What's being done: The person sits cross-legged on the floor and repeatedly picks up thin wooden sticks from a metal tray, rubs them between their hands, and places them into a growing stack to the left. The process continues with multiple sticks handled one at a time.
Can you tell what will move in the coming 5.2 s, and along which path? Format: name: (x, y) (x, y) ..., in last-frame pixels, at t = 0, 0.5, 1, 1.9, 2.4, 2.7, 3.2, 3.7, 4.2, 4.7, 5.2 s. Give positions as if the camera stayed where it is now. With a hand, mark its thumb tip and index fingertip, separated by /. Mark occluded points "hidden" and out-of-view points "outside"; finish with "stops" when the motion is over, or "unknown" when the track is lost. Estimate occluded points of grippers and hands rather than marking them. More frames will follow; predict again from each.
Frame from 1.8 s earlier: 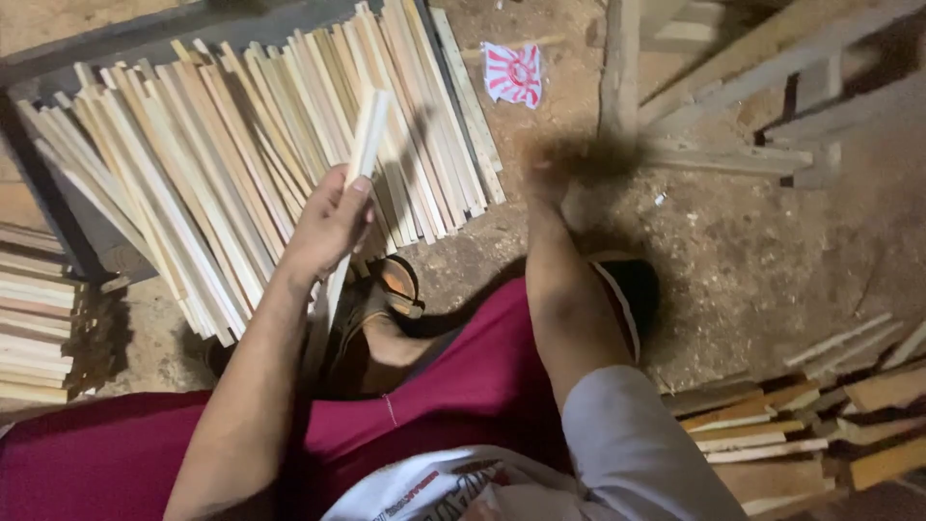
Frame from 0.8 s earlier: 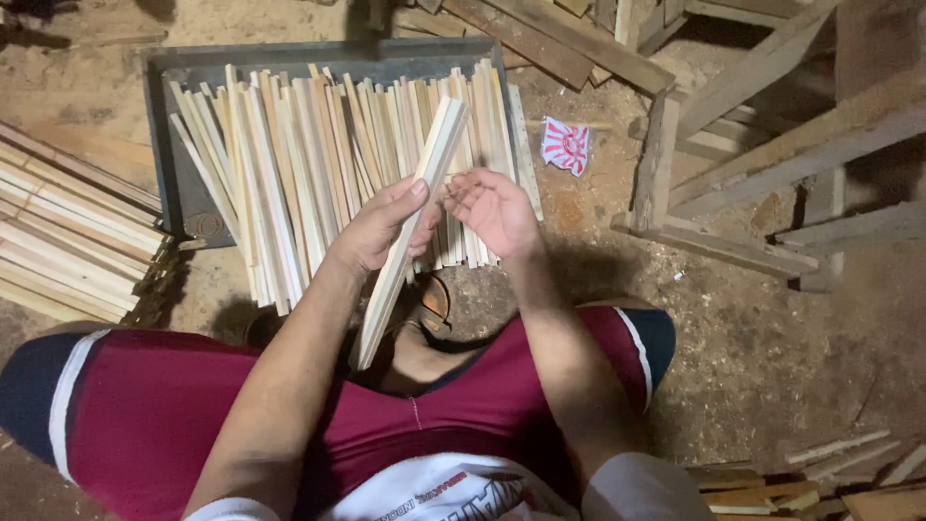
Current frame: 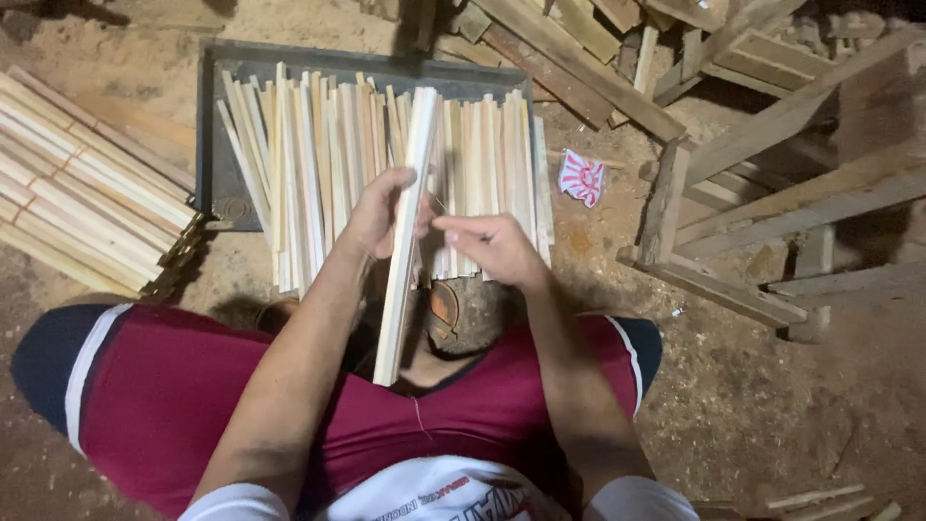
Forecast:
bundle of pale wooden sticks: (405, 236) (399, 221) (408, 242) (370, 213) (362, 182) (356, 185) (316, 184) (283, 195) (234, 185) (80, 158) (64, 138)
left hand: (418, 161)/(428, 181) (433, 193)/(425, 198) (458, 243)/(449, 226) (336, 131)/(358, 149) (350, 153)/(368, 163) (346, 155)/(362, 164) (282, 146)/(303, 156) (238, 150)/(266, 158) (271, 196)/(257, 194) (156, 219)/(150, 211) (131, 221)/(124, 213)
right hand: (448, 237)/(432, 220) (504, 193)/(498, 204) (521, 154)/(510, 153) (384, 275)/(382, 268) (397, 253)/(389, 265) (392, 257)/(383, 265) (396, 250)/(391, 241) (361, 280)/(356, 280) (288, 269)/(296, 254) (182, 248)/(193, 234) (157, 227)/(148, 204)

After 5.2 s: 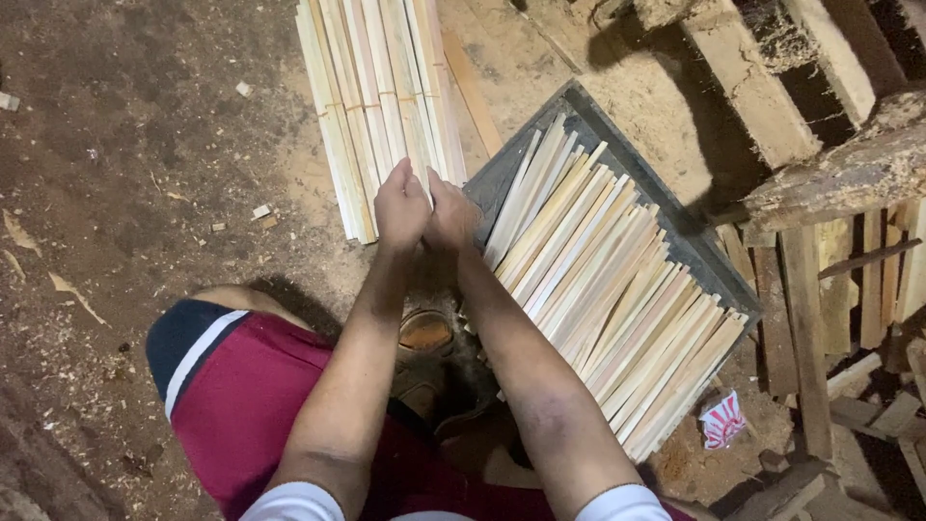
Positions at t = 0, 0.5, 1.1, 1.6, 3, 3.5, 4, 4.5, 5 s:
bundle of pale wooden sticks: (431, 80) (444, 95) hidden hidden hidden hidden hidden hidden hidden
bundle of yellowish wooden sticks: hidden hidden hidden (612, 322) (633, 325) (627, 332) stops
left hand: (412, 178)/(406, 161) (414, 173)/(405, 158) (601, 326)/(603, 313) (603, 343)/(601, 332) (634, 340)/(634, 333) (629, 340)/(632, 341) (630, 347)/(625, 345) (637, 337)/(634, 341) (638, 340)/(634, 341)
right hand: (420, 196)/(426, 168) (429, 190)/(429, 174) (593, 341)/(591, 336) (570, 365)/(575, 357) (590, 384)/(590, 378) (585, 375)/(588, 375) (594, 391)/(592, 396) (613, 412)/(612, 399) (585, 414)/(579, 396)

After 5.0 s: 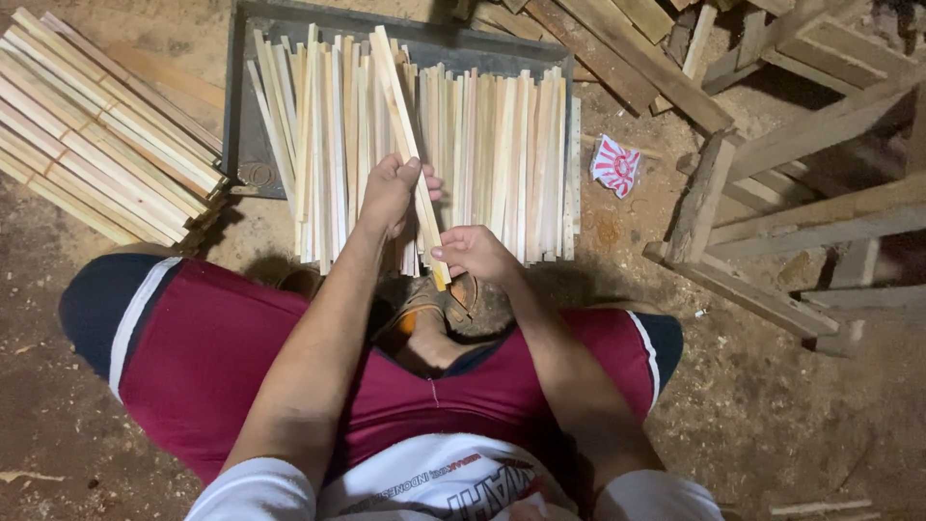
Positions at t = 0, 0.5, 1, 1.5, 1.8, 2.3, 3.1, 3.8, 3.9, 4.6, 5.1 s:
bundle of yellowish wooden sticks: (409, 159) (405, 161) (398, 158) (401, 161) (404, 151) (402, 156) (423, 162) (404, 153) (405, 153) (465, 132) (381, 115)
left hand: (416, 159)/(421, 163) (411, 160)/(418, 159) (403, 159)/(408, 156) (394, 154)/(408, 154) (396, 152)/(410, 147) (417, 151)/(420, 151) (432, 164)/(427, 167) (415, 152)/(418, 148) (415, 151)/(416, 147) (490, 118)/(493, 106) (358, 82)/(352, 67)
right hand: (433, 252)/(433, 243) (439, 239)/(439, 237) (469, 231)/(482, 230) (474, 225)/(476, 216) (430, 243)/(433, 225) (425, 249)/(430, 231) (512, 220)/(522, 219) (432, 236)/(434, 211) (424, 244)/(432, 213) (434, 194)/(438, 207) (450, 193)/(489, 173)

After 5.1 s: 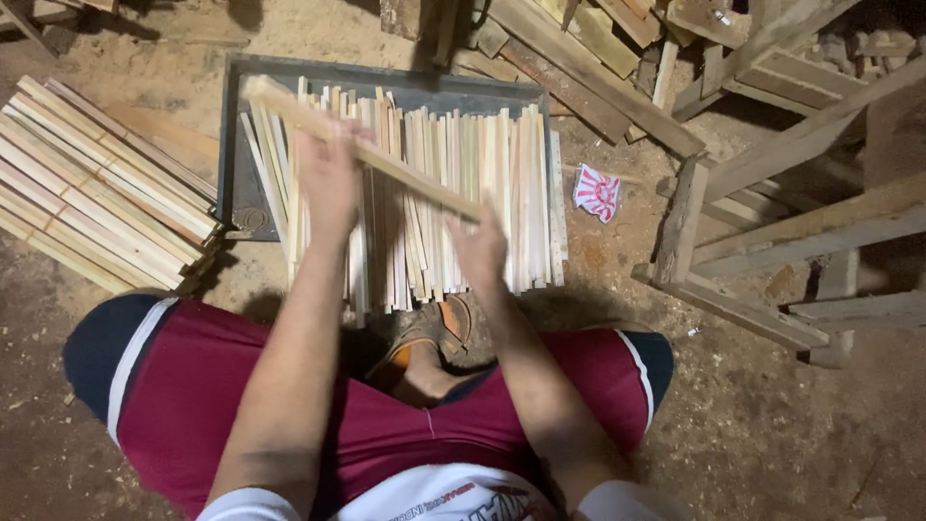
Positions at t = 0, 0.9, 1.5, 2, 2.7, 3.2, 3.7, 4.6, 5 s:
bundle of yellowish wooden sticks: (369, 153) (451, 167) (456, 180) (445, 206) (426, 156) (458, 231) (453, 234) (498, 244) (473, 250)
left hand: (346, 125)/(340, 112) (450, 164)/(457, 124) (461, 167)/(466, 147) (442, 158)/(450, 163) (410, 119)/(421, 125) (487, 196)/(491, 204) (480, 203)/(484, 211) (519, 225)/(519, 228) (498, 221)/(500, 230)
right hand: (438, 222)/(475, 202) (441, 181)/(443, 190) (433, 231)/(435, 223) (448, 270)/(442, 268) (528, 217)/(493, 222) (587, 242)/(583, 254) (589, 238)/(589, 242) (594, 222)/(595, 216) (511, 227)/(507, 226)

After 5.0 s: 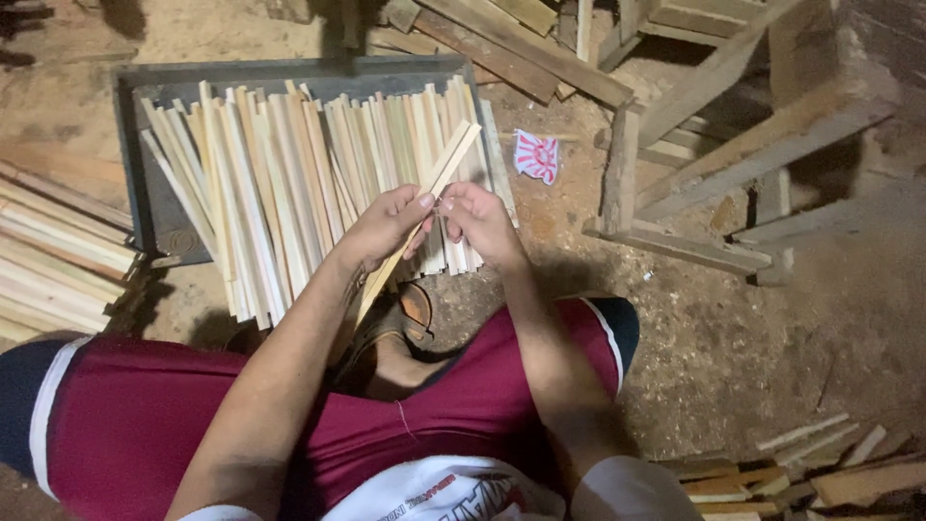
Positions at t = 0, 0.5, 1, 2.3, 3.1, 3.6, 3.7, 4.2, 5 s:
bundle of yellowish wooden sticks: (407, 232) (378, 230) (352, 231) (345, 204) (293, 179) (270, 174) (268, 180) (255, 207) (282, 175)
left hand: (425, 197)/(432, 207) (400, 213)/(403, 228) (346, 158)/(366, 178) (364, 195)/(348, 166) (257, 136)/(291, 147) (229, 149)/(264, 155) (232, 148)/(264, 155) (138, 95)/(128, 90) (260, 146)/(292, 168)
right hand: (444, 202)/(440, 202) (475, 139)/(459, 140) (396, 215)/(381, 215) (381, 214)/(385, 188) (357, 264)/(350, 254) (440, 209)/(411, 202) (392, 226)/(377, 212) (352, 305)/(341, 277) (348, 281)/(348, 250)

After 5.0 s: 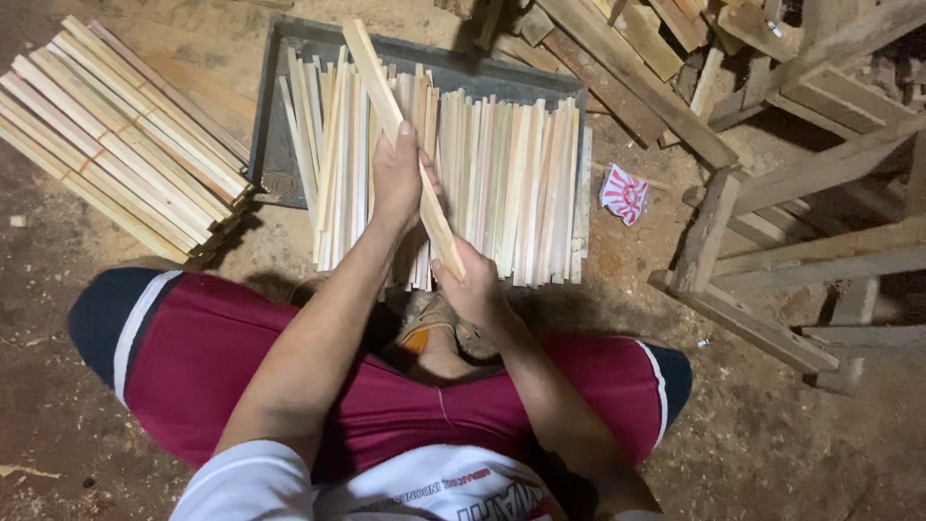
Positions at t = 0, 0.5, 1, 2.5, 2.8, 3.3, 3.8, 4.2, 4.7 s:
bundle of yellowish wooden sticks: (408, 153) (366, 147) (235, 133) hidden hidden hidden hidden hidden hidden
few thin wooden sticks: hidden hidden hidden hidden hidden (433, 182) (441, 172) (350, 152) (375, 160)
left hand: (401, 123)/(419, 150) (358, 122)/(377, 139) (275, 160)/(254, 149) (279, 136)/(307, 136) (362, 130)/(384, 136) (413, 186)/(417, 187) (426, 183)/(421, 186) (356, 151)/(364, 155) (375, 164)/(387, 168)
right hand: (432, 267)/(440, 237) (412, 258)/(420, 234) (303, 223)/(312, 212) (288, 155)/(289, 132) (405, 182)/(402, 166) (425, 252)/(432, 249) (428, 249)/(436, 239) (384, 260)/(402, 252) (420, 244)/(421, 237)

